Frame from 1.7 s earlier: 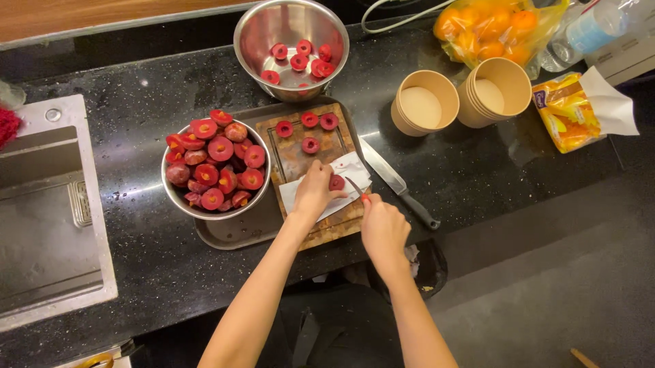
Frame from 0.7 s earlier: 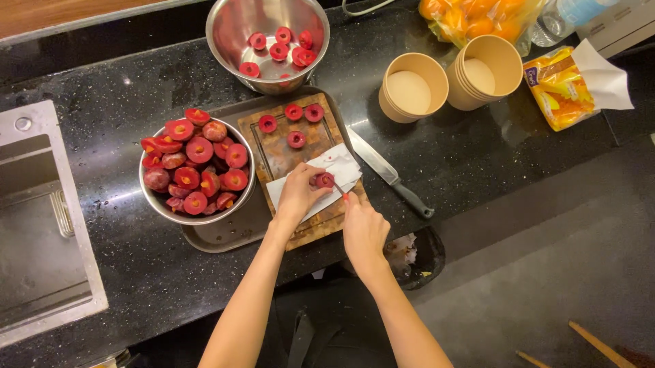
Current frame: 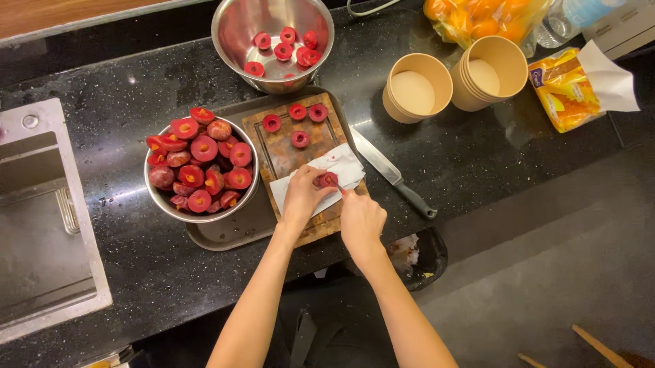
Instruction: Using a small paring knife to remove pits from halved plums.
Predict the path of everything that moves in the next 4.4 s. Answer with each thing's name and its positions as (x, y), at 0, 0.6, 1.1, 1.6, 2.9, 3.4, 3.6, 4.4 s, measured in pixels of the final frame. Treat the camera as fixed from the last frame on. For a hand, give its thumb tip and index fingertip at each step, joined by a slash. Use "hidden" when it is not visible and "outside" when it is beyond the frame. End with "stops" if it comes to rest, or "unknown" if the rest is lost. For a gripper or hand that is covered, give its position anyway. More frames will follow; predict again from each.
small red-handled paring knife: (341, 189) (344, 191) (342, 192) (343, 190) (344, 185) (340, 230) stops
red plum half: (329, 181) (328, 182) (328, 182) (331, 181) (324, 187) (347, 202) (353, 203) (338, 187)
left hand: (335, 191)/(326, 171) (328, 193)/(326, 166) (334, 194)/(329, 176) (340, 192)/(328, 177) (329, 197)/(321, 181) (335, 221)/(344, 200) (350, 219)/(354, 197) (340, 199)/(325, 173)
right hand: (346, 196)/(349, 202) (348, 193)/(355, 201) (346, 194)/(353, 205) (354, 195)/(355, 201) (354, 183)/(357, 174) (353, 189)/(334, 192) (358, 185)/(340, 191) (356, 188)/(342, 174)

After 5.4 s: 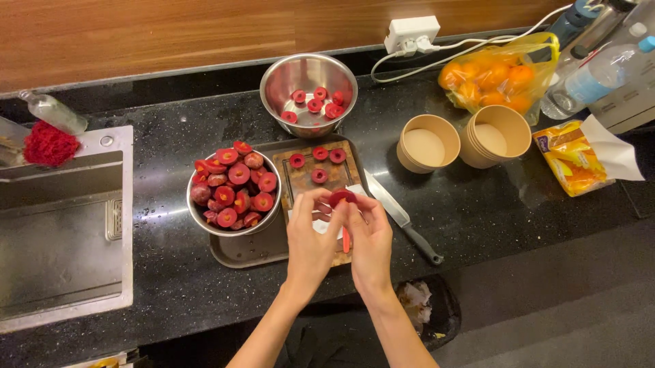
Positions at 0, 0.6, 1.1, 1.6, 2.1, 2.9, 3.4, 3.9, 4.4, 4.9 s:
small red-handled paring knife: (346, 233) (346, 233) (346, 233) (349, 208) (360, 214) (337, 210) (329, 204) (330, 206) (323, 207) (340, 205)
red plum half: (342, 198) (334, 197) (331, 209) stops
left hand: (348, 208)/(331, 194) (339, 204)/(331, 188) (337, 215)/(332, 198) (335, 219)/(330, 203) stops
right hand: (354, 205)/(350, 195) (343, 203)/(339, 190) (350, 204)/(346, 201) (350, 230)/(361, 227) (371, 239)/(379, 236) (354, 230)/(359, 223) (350, 223)/(355, 225) (351, 219)/(353, 226) (345, 221)/(353, 230) (359, 218)/(367, 226)

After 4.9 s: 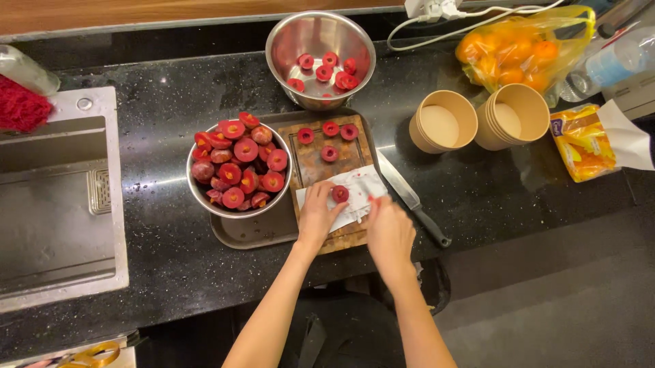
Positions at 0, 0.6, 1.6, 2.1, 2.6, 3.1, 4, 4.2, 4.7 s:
small red-handled paring knife: (370, 198) (395, 180) stops
red plum half: (340, 193) (339, 199) (362, 183) (369, 198) (371, 184) (373, 173) (411, 194) (462, 234) (544, 305)
left hand: (346, 204)/(333, 187) (340, 207)/(340, 191) (359, 193)/(357, 179) (362, 198)/(365, 185) (370, 191)/(366, 184) (372, 184)/(366, 173) (393, 193)/(398, 189) (438, 223)/(444, 223) (463, 288)/(463, 286)
right hand: (370, 202)/(377, 209) (343, 194)/(345, 190) (368, 187)/(364, 178) (374, 185)/(362, 184) (379, 181)/(369, 171) (378, 180)/(375, 162) (412, 206)/(419, 185) (458, 245)/(471, 228) (527, 307)/(539, 296)

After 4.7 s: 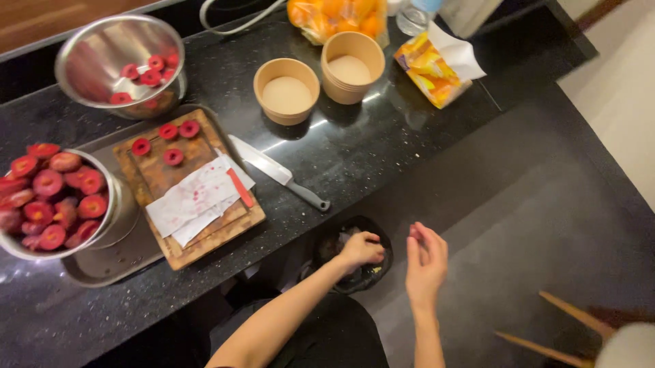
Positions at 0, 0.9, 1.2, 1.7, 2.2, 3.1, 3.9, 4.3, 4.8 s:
small red-handled paring knife: (234, 178) (214, 167) (208, 164) (233, 174) (254, 170) (220, 180) (213, 179) stops
red plum half: (414, 232) (229, 155) (217, 146) stops
red plum half: (48, 183) (48, 183) (97, 184) (162, 186) (212, 188) (215, 180) stops
left hand: (382, 244)/(384, 242) (202, 239)/(191, 223) (86, 196)/(57, 171) (86, 189)/(67, 160) (235, 198)/(216, 180) (232, 192)/(219, 172) (232, 194)/(220, 173) (234, 191)/(216, 177) (227, 193)/(224, 168)
right hand: (410, 240)/(418, 226) (234, 150)/(240, 147) (250, 171)/(262, 167) (261, 190)/(270, 180) (272, 181)/(284, 179) (254, 192)/(255, 182) (244, 190)/(254, 193) (242, 190)/(254, 199) (247, 188)/(253, 192)

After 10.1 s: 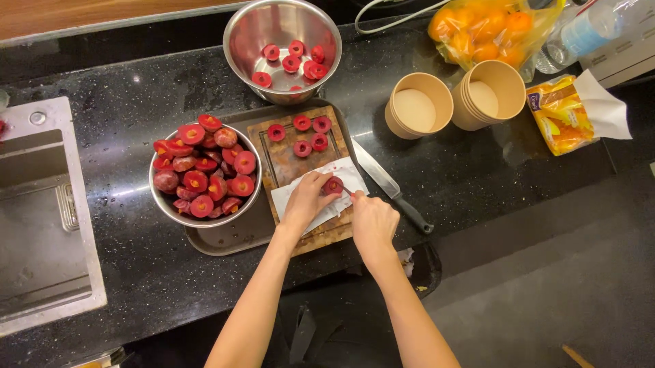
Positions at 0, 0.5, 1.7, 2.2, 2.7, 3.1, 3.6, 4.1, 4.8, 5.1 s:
small red-handled paring knife: (350, 193) (346, 191) (332, 174) (332, 174) (332, 179) (339, 191) (349, 207) (335, 205) (328, 199) (327, 200)
red plum half: (333, 186) (334, 185) (316, 190) (324, 190) (319, 193) stops
left hand: (338, 197)/(331, 174) (338, 197)/(332, 176) (322, 194)/(314, 175) (316, 188)/(317, 177) (315, 195)/(311, 188) (322, 207)/(314, 185) (323, 206)/(313, 185) (323, 205)/(311, 187) (321, 203)/(307, 189) (322, 203)/(306, 191)
right hand: (354, 198)/(358, 200) (349, 196)/(352, 200) (329, 188)/(321, 179) (336, 185)/(331, 180) (335, 197)/(346, 190) (336, 197)/(348, 189) (352, 215)/(358, 211) (337, 210)/(343, 209) (331, 201)/(337, 205) (331, 202)/(336, 205)

